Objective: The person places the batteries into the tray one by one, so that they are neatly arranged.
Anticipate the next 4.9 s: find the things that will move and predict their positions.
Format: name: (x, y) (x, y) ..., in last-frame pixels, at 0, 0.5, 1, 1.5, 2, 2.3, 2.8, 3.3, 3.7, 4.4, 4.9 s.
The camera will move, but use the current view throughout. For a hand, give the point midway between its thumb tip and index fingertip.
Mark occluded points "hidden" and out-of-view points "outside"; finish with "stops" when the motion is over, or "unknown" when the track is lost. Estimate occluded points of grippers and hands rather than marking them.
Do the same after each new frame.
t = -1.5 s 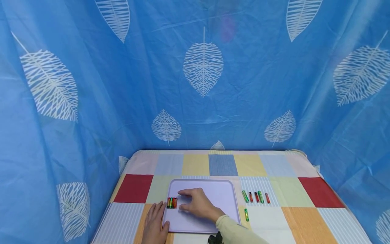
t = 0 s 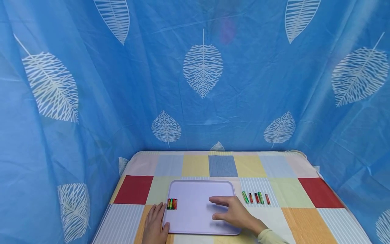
green and gold battery: (247, 215) (247, 215) (247, 215) (247, 215) (246, 214) (240, 209) (216, 203) (199, 203) (188, 204) (179, 204) (178, 204)
right hand: (212, 210) (228, 212) (244, 214) (246, 216) (245, 215) (239, 210) (217, 204) (199, 204) (188, 204) (178, 204) (176, 205)

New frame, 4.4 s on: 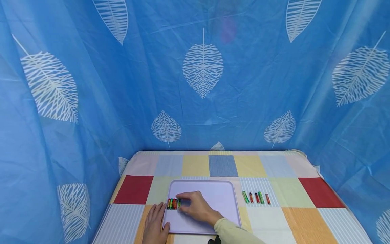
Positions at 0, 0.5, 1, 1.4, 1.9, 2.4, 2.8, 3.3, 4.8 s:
red and black battery: (268, 199) (268, 199) (268, 199) (268, 199) (268, 199) (268, 199) (268, 199) (268, 199) (250, 197)
right hand: (178, 204) (176, 205) (182, 203) (195, 203) (220, 203) (246, 201) (264, 198) (269, 200) (250, 197)

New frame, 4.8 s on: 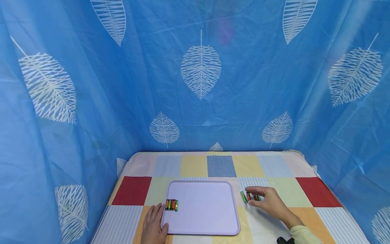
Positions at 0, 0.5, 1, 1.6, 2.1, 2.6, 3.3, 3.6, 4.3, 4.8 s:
red and black battery: (248, 197) (225, 198) (203, 201) (186, 203) (179, 206) stops
right hand: (248, 197) (225, 199) (203, 202) (185, 204) (178, 207) (177, 206) (186, 203) (197, 203) (227, 200) (251, 197)

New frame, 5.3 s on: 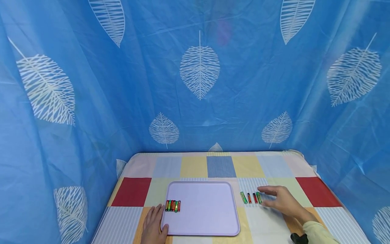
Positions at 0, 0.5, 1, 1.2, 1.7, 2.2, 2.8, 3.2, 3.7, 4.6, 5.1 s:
green and gold battery: (259, 198) (258, 197) (257, 197) (250, 196) (226, 197) (207, 199) (191, 204) (184, 204) stops
right hand: (261, 199) (258, 198) (256, 197) (249, 196) (226, 197) (207, 200) (191, 205) (183, 205) (180, 206) (189, 204) (200, 202)

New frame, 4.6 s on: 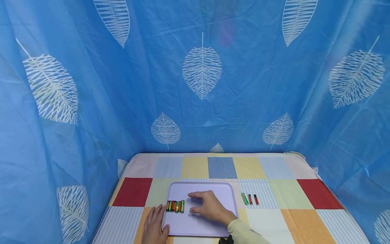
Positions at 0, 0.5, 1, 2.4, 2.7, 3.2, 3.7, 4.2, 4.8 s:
red and black battery: (256, 199) (256, 199) (256, 199) (256, 199) (256, 199) (255, 199) (244, 197) (225, 199) (204, 202)
right hand: (190, 205) (201, 203) (217, 202) (253, 200) (254, 200) (254, 200) (244, 197) (225, 200) (203, 203)

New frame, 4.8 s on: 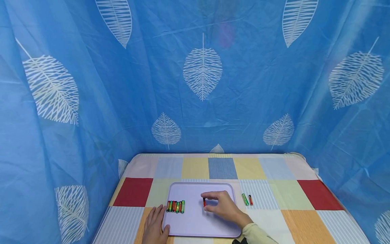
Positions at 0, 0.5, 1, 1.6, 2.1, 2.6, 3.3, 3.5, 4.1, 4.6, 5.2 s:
red and black battery: (204, 202) (192, 204) (186, 206) stops
red and black battery: (250, 200) (250, 200) (250, 200) (250, 200) (250, 200) (250, 200) (250, 200) (250, 200) (251, 200) (251, 200) (242, 198)
right hand: (204, 204) (191, 205) (185, 207) (185, 207) (200, 204) (221, 199) (247, 196) (251, 197) (250, 200) (250, 200) (243, 198)

